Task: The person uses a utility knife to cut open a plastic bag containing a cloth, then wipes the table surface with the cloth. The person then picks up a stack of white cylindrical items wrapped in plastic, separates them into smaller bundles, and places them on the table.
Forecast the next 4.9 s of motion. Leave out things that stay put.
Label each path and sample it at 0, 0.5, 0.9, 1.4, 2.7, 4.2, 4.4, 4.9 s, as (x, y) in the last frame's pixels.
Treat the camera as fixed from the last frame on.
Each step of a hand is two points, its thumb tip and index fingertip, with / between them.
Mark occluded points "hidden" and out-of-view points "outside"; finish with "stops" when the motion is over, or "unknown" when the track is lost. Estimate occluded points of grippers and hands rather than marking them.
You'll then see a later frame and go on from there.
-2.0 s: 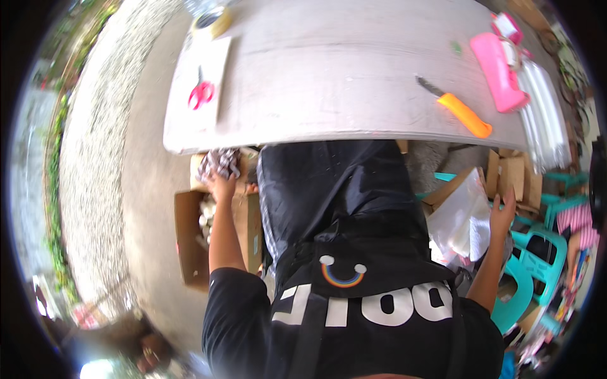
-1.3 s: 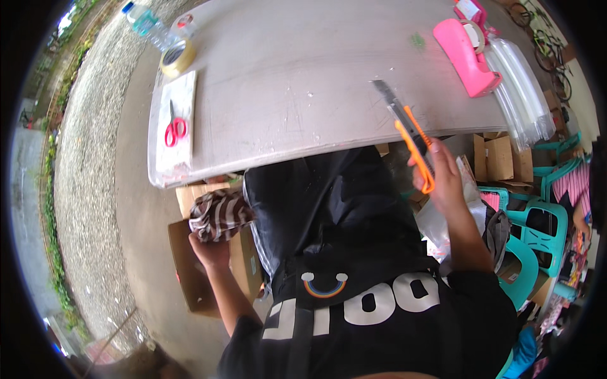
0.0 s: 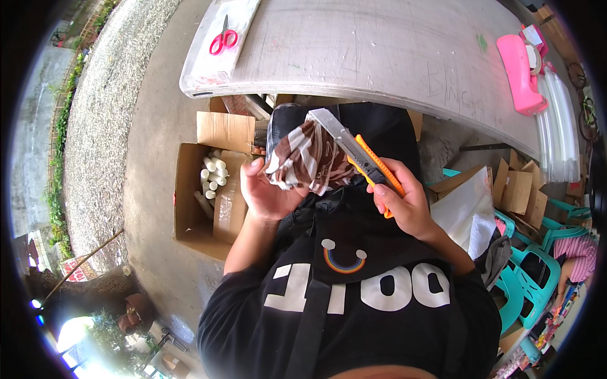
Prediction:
brown and white striped cloth: (306, 159) (317, 149) (315, 151) (314, 151) (324, 153) (336, 155) (334, 154) (309, 147)
orange utility knife: (360, 158) (352, 177) (354, 178) (360, 181) (381, 161) (365, 177) (365, 178) (374, 177)
left hand: (250, 159)/(303, 126) (323, 164)/(320, 137) (317, 157)/(316, 138) (313, 157)/(309, 135) (286, 145)/(281, 141) (319, 157)/(323, 156) (313, 153)/(317, 155) (256, 133)/(272, 129)
right hand: (376, 189)/(369, 163) (359, 199)/(359, 175) (366, 197)/(367, 175) (375, 202)/(374, 180) (395, 191)/(393, 169) (377, 206)/(373, 185) (378, 207)/(374, 186) (389, 208)/(382, 187)

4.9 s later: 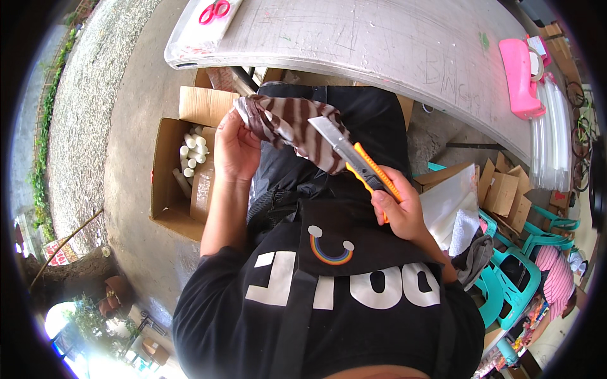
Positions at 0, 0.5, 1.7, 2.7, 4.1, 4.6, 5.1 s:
brown and white striped cloth: (292, 125) (318, 133) (321, 132) (321, 131) (310, 136) stops
orange utility knife: (358, 163) (353, 159) (351, 173) (360, 183) outside outside outside
left hand: (238, 107)/(255, 104) (307, 140)/(320, 125) (300, 153)/(305, 145) (320, 178)/(323, 162) (280, 159)/(280, 155) (271, 173)/(271, 162) (274, 163)/(272, 155)
right hand: (374, 195)/(368, 172) (365, 189)/(362, 163) (365, 198)/(365, 174) (374, 199)/(372, 179) outside outside (211, 8)/outside

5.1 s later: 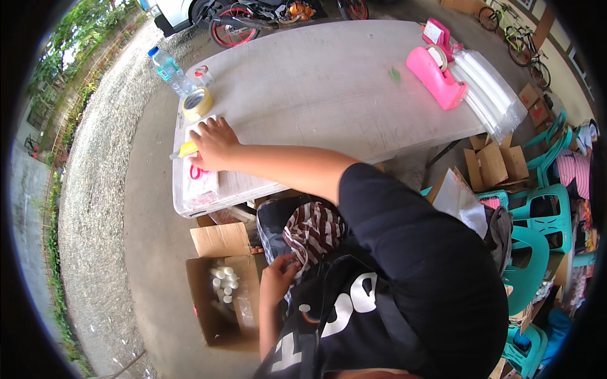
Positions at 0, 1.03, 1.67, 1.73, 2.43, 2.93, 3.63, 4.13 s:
brown and white striped cloth: (313, 232) (423, 109) (349, 107) (364, 101) (394, 86) (338, 69) (388, 41) (288, 79)
orange utility knife: (188, 149) (198, 141) stops
left hand: (297, 264)/(293, 258) (282, 239)/(281, 225) (271, 244)/(270, 232) (263, 246)/(265, 236) (204, 191)/(201, 181) (212, 189)/(206, 182) (217, 200)/(214, 196) (220, 195)/(216, 188)
right hand: (195, 159)/(197, 140) (426, 115)/(430, 100) (351, 94)/(347, 96) (372, 91)/(374, 90) (396, 84)/(401, 78) (343, 60)/(348, 61) (377, 31)/(383, 31) (296, 78)/(288, 72)

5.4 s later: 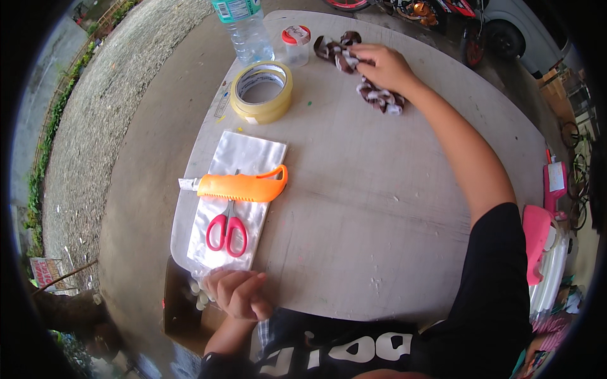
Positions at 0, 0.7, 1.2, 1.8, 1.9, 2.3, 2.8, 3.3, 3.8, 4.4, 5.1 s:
brown and white striped cloth: (358, 71) (457, 148) (470, 145) (501, 230) (499, 245) (433, 234) (466, 220) (379, 273) (441, 287) (413, 296) (359, 193)
left hand: (257, 290)/(256, 276) (251, 262)/(254, 248) (249, 260)/(255, 247) (287, 307)/(295, 312) (315, 314)/(323, 309) (367, 267)/(401, 288) (360, 271)/(390, 281) (361, 280)/(387, 292) (359, 280)/(386, 292) (318, 272)/(351, 278) (326, 277)/(357, 285)
right hand: (358, 65)/(349, 52) (486, 139)/(474, 117) (469, 145)/(472, 131) (510, 236)/(518, 206) (507, 246)/(520, 218) (434, 246)/(440, 225) (474, 209)/(482, 191) (389, 271)/(373, 255) (446, 285)/(456, 265) (441, 291)/(442, 269) (366, 199)/(350, 173)

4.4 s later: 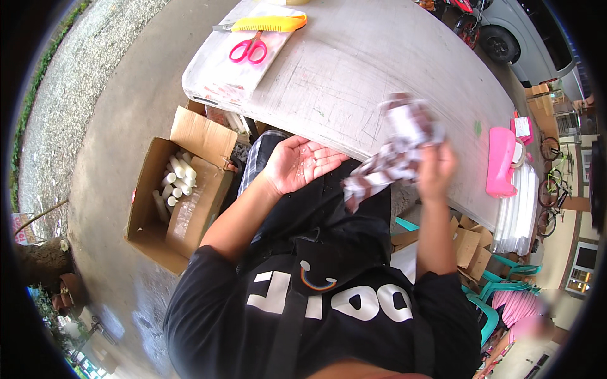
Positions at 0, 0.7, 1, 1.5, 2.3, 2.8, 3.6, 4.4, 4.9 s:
brown and white striped cloth: (398, 150) (349, 63) (323, 130) (391, 124) (346, 93) (332, 157) (334, 131) (377, 119) (341, 181)
left hand: (306, 135)/(338, 142) (313, 140)/(343, 149) (307, 134)/(337, 138) (307, 136)/(337, 145) (274, 125)/(305, 127) (285, 127)/(313, 132) (327, 132)/(360, 143) (324, 145)/(353, 153) (223, 135)/(237, 133)
right hand: (424, 140)/(420, 123) (355, 67)/(344, 49) (351, 136)/(326, 118) (393, 130)/(395, 108) (337, 60)/(344, 38) (352, 140)/(341, 131) (336, 129)/(337, 114) (380, 113)/(387, 99) (354, 174)/(353, 153)

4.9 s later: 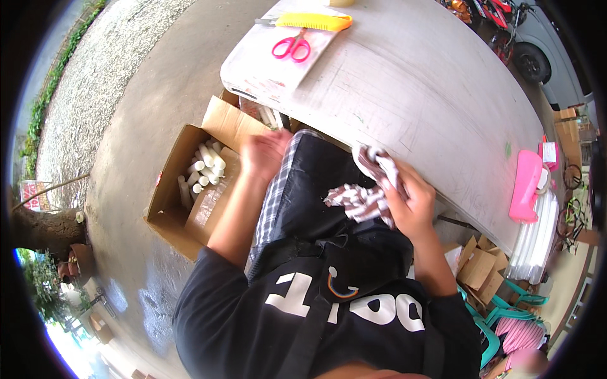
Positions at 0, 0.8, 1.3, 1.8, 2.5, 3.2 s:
brown and white striped cloth: (372, 188) (283, 178) (369, 179) (367, 162) (291, 179) (348, 52)
left hand: (257, 129)/(271, 129) (285, 168)/(308, 151) (310, 160)/(317, 148) (289, 178)/(280, 153) (261, 185)/(259, 174) (252, 197)/(259, 205)
right hand: (385, 182)/(387, 161) (286, 202)/(291, 174) (405, 154)/(390, 151) (375, 172)/(372, 170) (317, 205)/(314, 203) outside

